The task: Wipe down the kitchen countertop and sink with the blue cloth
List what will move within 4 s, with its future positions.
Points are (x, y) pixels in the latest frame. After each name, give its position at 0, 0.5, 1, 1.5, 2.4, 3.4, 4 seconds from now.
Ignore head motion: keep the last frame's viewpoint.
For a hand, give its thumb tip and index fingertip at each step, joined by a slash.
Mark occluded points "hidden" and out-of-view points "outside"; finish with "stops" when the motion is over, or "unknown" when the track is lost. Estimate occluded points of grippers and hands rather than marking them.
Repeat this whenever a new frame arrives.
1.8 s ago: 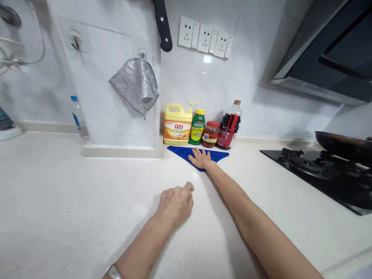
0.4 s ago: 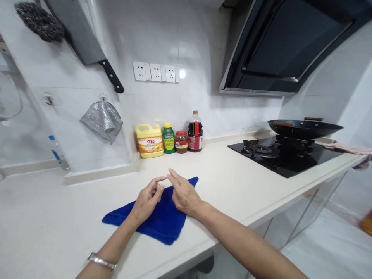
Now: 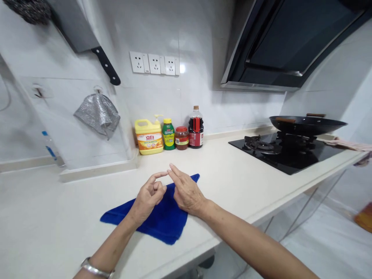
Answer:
left hand: (168, 184)/(167, 174) (169, 189)/(169, 175) (166, 193)/(168, 174) (164, 190)/(165, 172) (165, 183)/(167, 174) (165, 181)/(166, 181) (163, 184)/(167, 180)
right hand: (178, 190)/(169, 171) (177, 190)/(169, 171) (177, 190)/(168, 171) (177, 194)/(165, 175) (179, 195)/(161, 178) stops

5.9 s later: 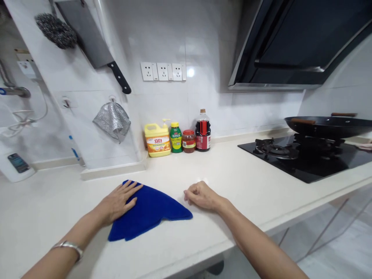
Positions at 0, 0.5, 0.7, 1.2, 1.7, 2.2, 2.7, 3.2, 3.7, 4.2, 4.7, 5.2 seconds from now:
blue cloth: (144, 209) (146, 216) (125, 229) (126, 233) (140, 205) (144, 194) (96, 240) (32, 245) (52, 217) (63, 203) (50, 221) (69, 238)
left hand: (139, 198)/(144, 186) (157, 206)/(152, 191) (136, 223)/(146, 203) (149, 210)/(141, 194) (158, 192)/(153, 180) (161, 184)/(155, 174) (122, 219)/(120, 202) (63, 220)/(57, 210) (71, 197)/(71, 192) (79, 187)/(80, 182) (71, 202)/(66, 196) (97, 214)/(89, 204)
right hand: (186, 193)/(191, 206) (192, 186)/(195, 194) (194, 191)/(190, 193) (190, 190)/(192, 193) (184, 191)/(181, 184) (185, 186)/(182, 181) (188, 187)/(183, 184) (189, 188)/(185, 185) (190, 188)/(186, 183) (189, 189)/(187, 182) (189, 188)/(185, 184) (189, 187)/(183, 185)

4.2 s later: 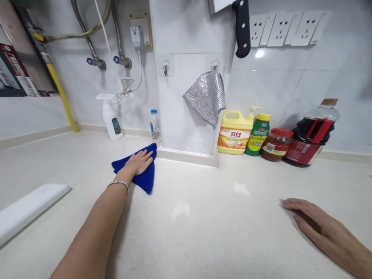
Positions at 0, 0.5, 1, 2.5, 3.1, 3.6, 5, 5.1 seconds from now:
blue cloth: (138, 167) (131, 182) (148, 212) (250, 218) (247, 181) (247, 178) (124, 197) (113, 198)
left hand: (152, 157)/(151, 151) (147, 171)/(143, 162) (173, 198)/(163, 181) (281, 213)/(259, 188) (271, 179)/(258, 166) (270, 177)/(256, 164) unknown
right hand: (296, 221)/(286, 205) (298, 220)/(283, 207) (296, 217)/(279, 206) (301, 210)/(280, 200) (306, 212)/(289, 203) (306, 209)/(290, 200) (323, 225)/(301, 212) (321, 223)/(300, 212)

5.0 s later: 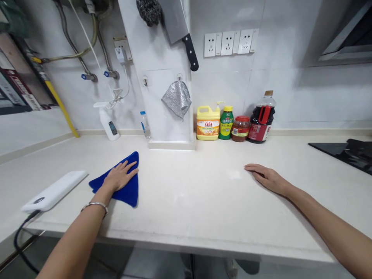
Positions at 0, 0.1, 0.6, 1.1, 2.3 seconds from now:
blue cloth: (126, 177) (119, 179) (133, 185) (186, 186) (203, 190)

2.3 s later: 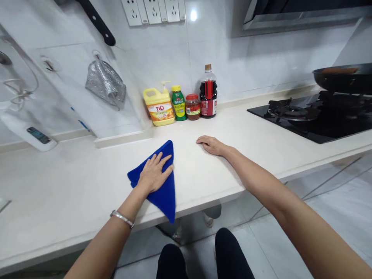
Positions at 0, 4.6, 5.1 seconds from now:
blue cloth: (156, 177) (131, 260) (141, 256)
left hand: (174, 167)/(171, 157) (121, 258)/(123, 261) unknown

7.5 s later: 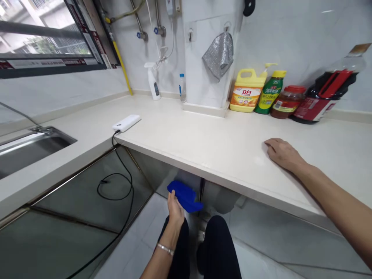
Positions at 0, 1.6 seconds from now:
blue cloth: (184, 196) (166, 232)
left hand: (174, 188)/(176, 188) outside/(133, 270)
right hand: (268, 148)/(263, 144) (164, 226)/(165, 227)

